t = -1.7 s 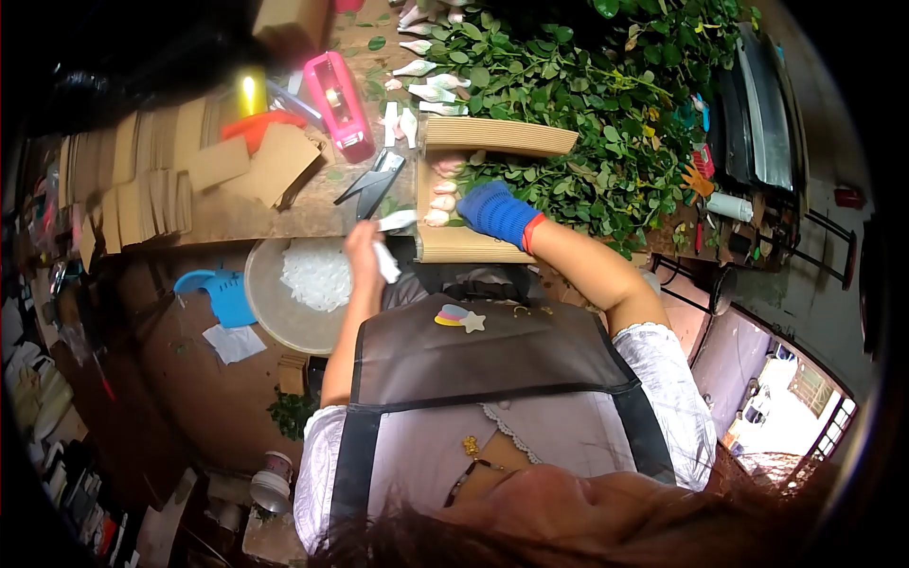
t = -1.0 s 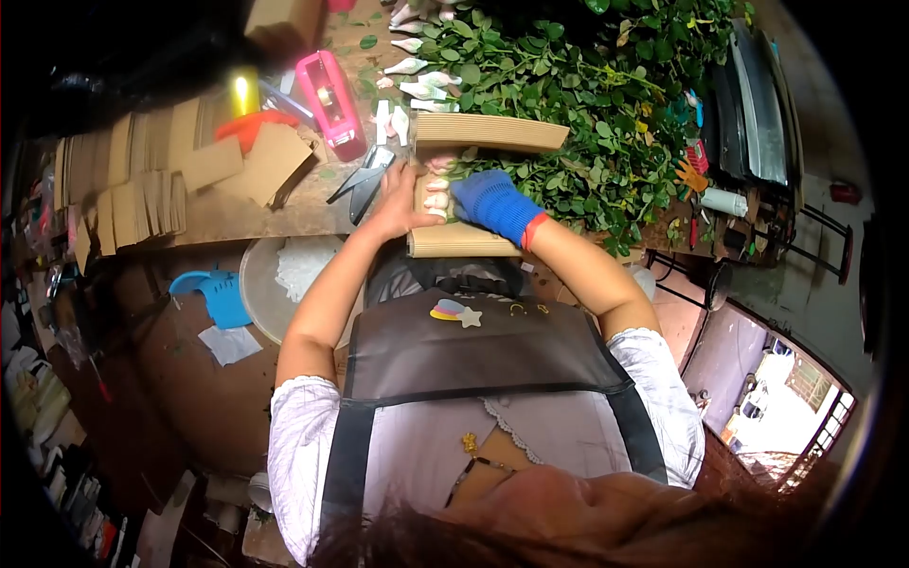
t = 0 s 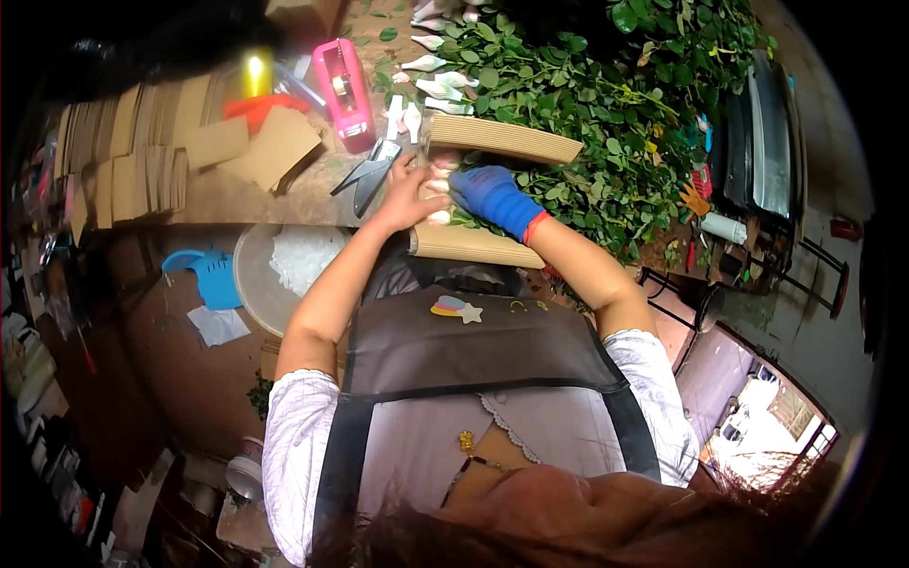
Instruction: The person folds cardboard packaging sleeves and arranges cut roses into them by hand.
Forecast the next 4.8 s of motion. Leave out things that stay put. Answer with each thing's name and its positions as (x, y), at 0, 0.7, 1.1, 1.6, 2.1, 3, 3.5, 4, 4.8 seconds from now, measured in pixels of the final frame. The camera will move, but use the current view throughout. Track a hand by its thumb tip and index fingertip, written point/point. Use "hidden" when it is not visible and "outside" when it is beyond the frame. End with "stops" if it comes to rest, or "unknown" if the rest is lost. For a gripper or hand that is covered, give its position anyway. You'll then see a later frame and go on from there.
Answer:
corrugated cardboard sheet: outside outside outside outside outside (534, 91) (533, 88) (494, 116) (496, 124)
small flat cardboard card: (278, 146) (278, 146) (278, 146) (278, 146) (278, 146) (278, 146) (278, 146) (278, 146) (249, 163)
left hand: (442, 201)/(431, 176) (449, 182)/(431, 163) (447, 180)/(432, 165) (373, 114)/(359, 109) (270, 1)/(267, 5) (427, 177)/(423, 184) (457, 203)/(451, 191) (465, 218)/(467, 177) (464, 203)/(479, 174)
right hand: (452, 196)/(458, 186) (462, 183)/(463, 173) (473, 183)/(455, 162) (480, 199)/(479, 165) (462, 225)/(456, 206) (542, 199)/(539, 191) (480, 222)/(469, 208) (455, 153)/(454, 126) (291, 166)/(278, 159)

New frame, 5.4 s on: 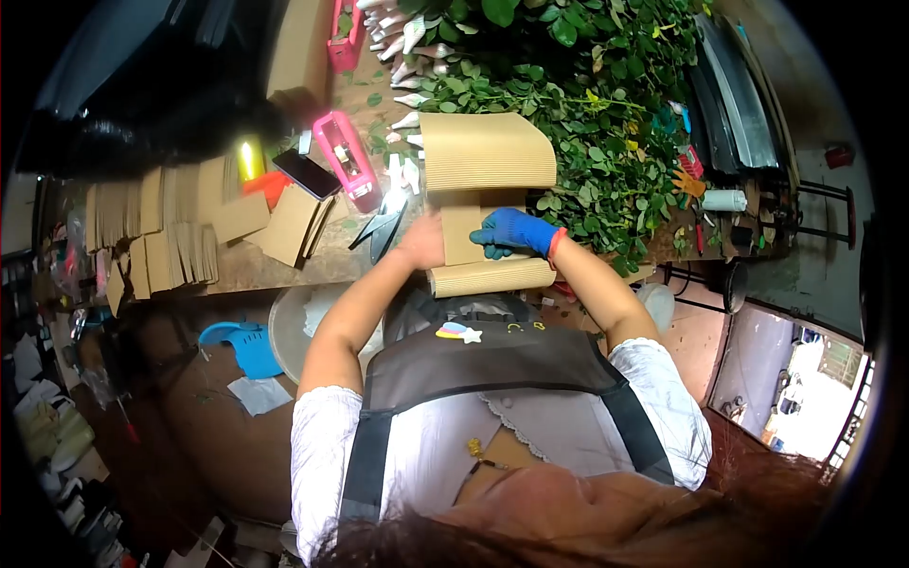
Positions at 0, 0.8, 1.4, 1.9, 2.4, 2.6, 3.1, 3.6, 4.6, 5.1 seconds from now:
small flat cardboard card: (463, 234) (515, 212) stops
leafy pale pink rose: hidden hidden hidden (509, 235) (534, 240) (535, 233) (526, 242) (525, 247) (534, 248) (534, 244)
leafy pale pink rose: hidden hidden hidden hidden (543, 134) (562, 118) (579, 149) (527, 231) (534, 235) (534, 235)
leafy pale pink rose: hidden hidden hidden hidden hidden hidden hidden hidden (653, 218) (544, 223)
left hand: (462, 251)/(464, 222) (460, 238)/(456, 236) (457, 245)/(460, 234) (464, 262)/(459, 208) (456, 264)/(462, 228) (454, 260)/(459, 240) (461, 263)/(464, 245) (464, 260)/(449, 201) (463, 263)/(466, 237) (467, 242)/(463, 208)
right hand: (472, 238)/(490, 249) (553, 142)/(548, 113) (558, 90)/(556, 75) (598, 231)/(585, 219) (555, 163)/(556, 156) (589, 120)/(590, 114) (638, 177)/(636, 163) (604, 235)/(597, 225) (692, 240)/(691, 226) (580, 232)/(574, 219)

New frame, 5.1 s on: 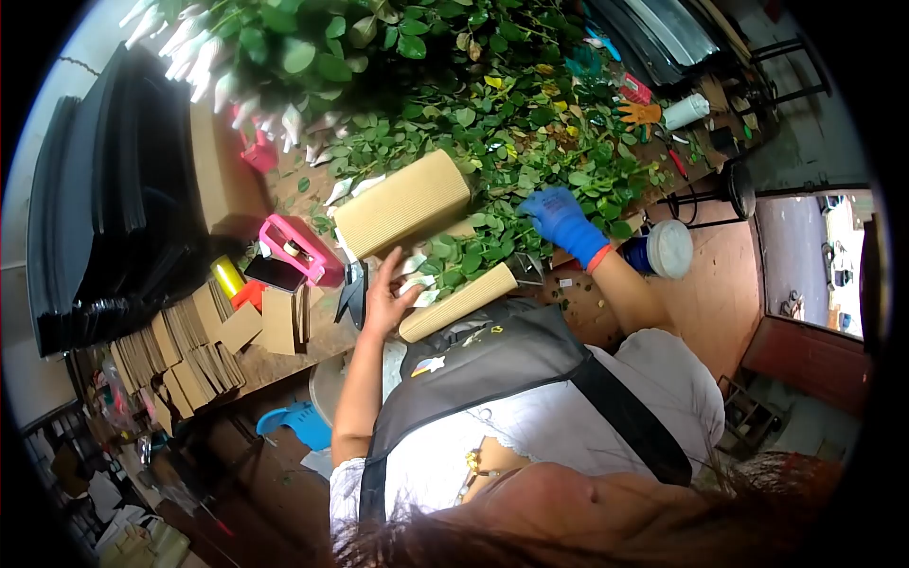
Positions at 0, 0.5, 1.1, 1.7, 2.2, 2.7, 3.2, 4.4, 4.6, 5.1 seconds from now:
leafy pale pink rose: hidden hidden hidden hidden (420, 141) (385, 131) hidden hidden hidden hidden
leafy pale pink rose: hidden hidden hidden hidden hidden hidden hidden (416, 134) (397, 96) (432, 94)
left hand: (420, 285)/(404, 256) (420, 286)/(411, 267) stops
right hand: (533, 224)/(523, 213) (463, 150)/(449, 143) (537, 157)/(523, 140) (479, 131)/(469, 116) (478, 128)/(472, 123) (428, 145)/(425, 140) (458, 98)/(457, 79) (451, 127)/(443, 120) (457, 76)/(448, 68) (476, 83)/(467, 70)

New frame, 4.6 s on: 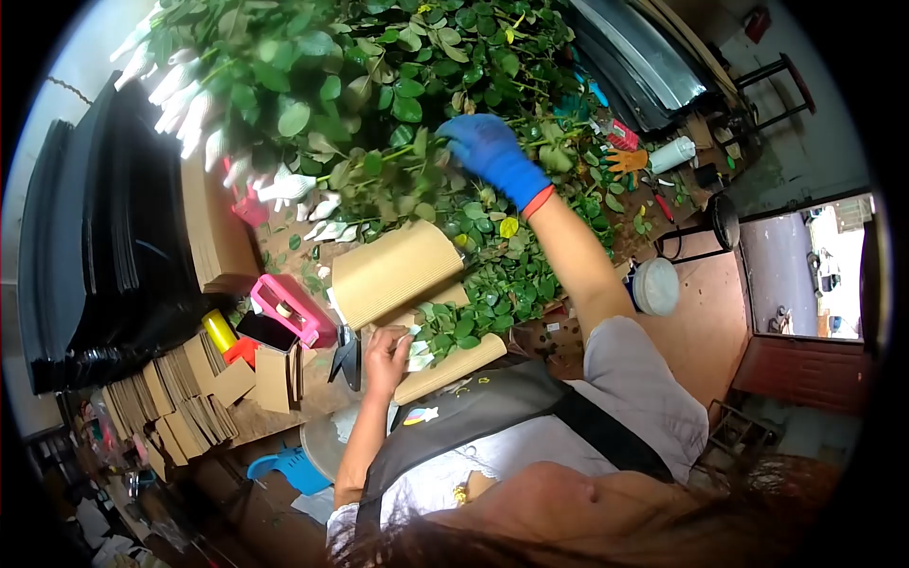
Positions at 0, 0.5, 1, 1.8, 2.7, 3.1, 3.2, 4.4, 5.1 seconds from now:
leafy pale pink rose: (391, 162) (425, 157) (426, 177) hidden hidden hidden hidden hidden hidden
leafy pale pink rose: hidden hidden hidden (434, 141) (478, 299) (478, 302) (477, 300) (468, 295) hidden
leafy pale pink rose: hidden hidden hidden hidden hidden hidden hidden (423, 182) (419, 316)
left hand: (409, 339)/(405, 336) (409, 339)/(404, 335) (410, 338)/(405, 333) (407, 339)/(403, 333) (409, 339)/(385, 319) (410, 337)/(394, 321) (410, 337)/(393, 321) (410, 338)/(391, 320) (409, 336)/(395, 328)
right hand: (452, 141)/(442, 132) (469, 145)/(460, 131) (452, 170)/(450, 163) (463, 128)/(451, 114) (537, 275)/(521, 267) (530, 274)/(520, 261) (528, 274)/(520, 262) (536, 160)/(529, 142) (430, 329)/(429, 306)

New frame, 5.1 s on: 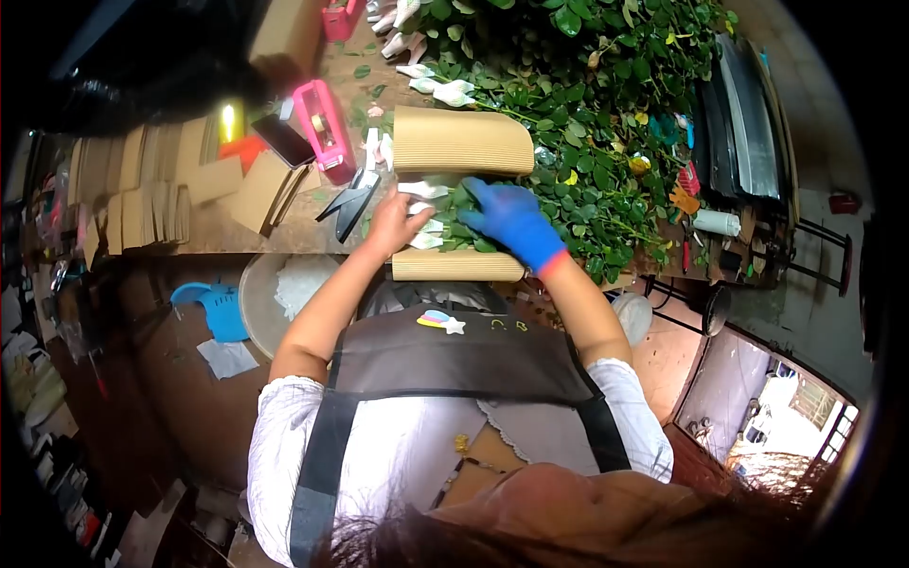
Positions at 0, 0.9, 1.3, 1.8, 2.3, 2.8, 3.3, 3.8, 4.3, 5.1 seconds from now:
bunch of white bud nets: hidden (418, 192) (369, 189) (381, 200) (387, 221) (388, 227) (388, 225) (394, 237) (314, 284) hidden
leafy pale pink rose: (469, 243) (469, 243) (469, 243) (469, 243) (469, 243) (469, 243) (469, 243) (458, 240) (444, 243) (437, 244)
leafy pale pink rose: (463, 229) (463, 229) (463, 229) (463, 229) (463, 229) (463, 229) (449, 224) (434, 221) (434, 221) (426, 226)
leafy pale pink rose: (454, 214) (454, 214) (454, 214) (443, 205) (440, 207) (441, 207) (435, 204) (435, 204) (435, 204) hidden
leafy pale pink rose: (460, 195) (443, 186) (440, 183) (440, 183) (440, 183) (440, 183) (440, 183) (440, 183) (440, 183) hidden
left hand: (432, 211)/(422, 197) (407, 188)/(397, 199) (363, 187)/(371, 189) (363, 187)/(364, 196) (407, 218)/(396, 227) (407, 222)/(401, 235) (405, 218)/(401, 232) (412, 233)/(399, 239) (325, 277)/(310, 281) (421, 248)/(413, 213)
right hand: (463, 213)/(472, 193) (456, 195)/(467, 187) (451, 198)/(466, 189) (450, 209)/(465, 191) (447, 223)/(463, 187) (466, 211)/(474, 186) (455, 219)/(458, 222) (443, 242)/(449, 234) (446, 240)/(449, 234) (440, 227)/(448, 225)

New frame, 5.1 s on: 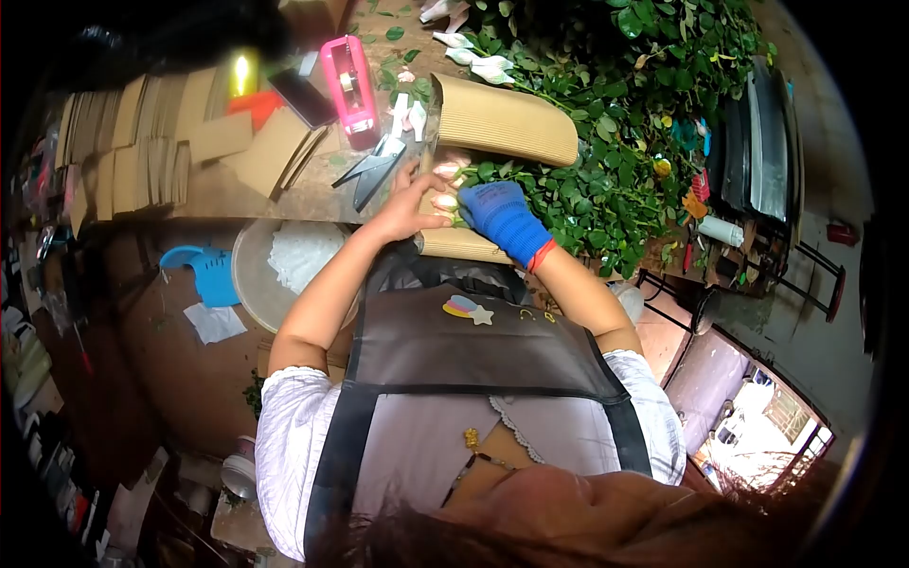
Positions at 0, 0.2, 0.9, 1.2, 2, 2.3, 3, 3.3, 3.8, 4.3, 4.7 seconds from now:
corrugated cardboard sheet: (504, 126) (504, 126) (504, 126) (504, 126) (504, 126) (504, 126) (504, 126) (504, 126) (494, 126) (489, 243) (485, 239)
leafy pale pink rose: (460, 172) (460, 172) (460, 172) (460, 172) (458, 175) (466, 173) (463, 173) (453, 172) (488, 174) hidden hidden
left hand: (446, 225)/(441, 188) (449, 214)/(446, 191) (449, 208)/(438, 174) (451, 193)/(442, 180) (451, 193)/(438, 161) (460, 179)/(449, 163) (451, 179)/(443, 165) (451, 177)/(443, 163) (449, 177)/(443, 163) (444, 176)/(440, 150) (477, 221)/(494, 174)
right hand: (468, 205)/(475, 204) (466, 207)/(472, 204) (460, 195)/(467, 188) (476, 193)/(485, 183) (467, 175)/(473, 174) (472, 180)/(475, 177) (472, 182)/(474, 163) (463, 188)/(462, 164) (569, 135)/(565, 119) (519, 213)/(510, 178) (491, 218)/(485, 189)

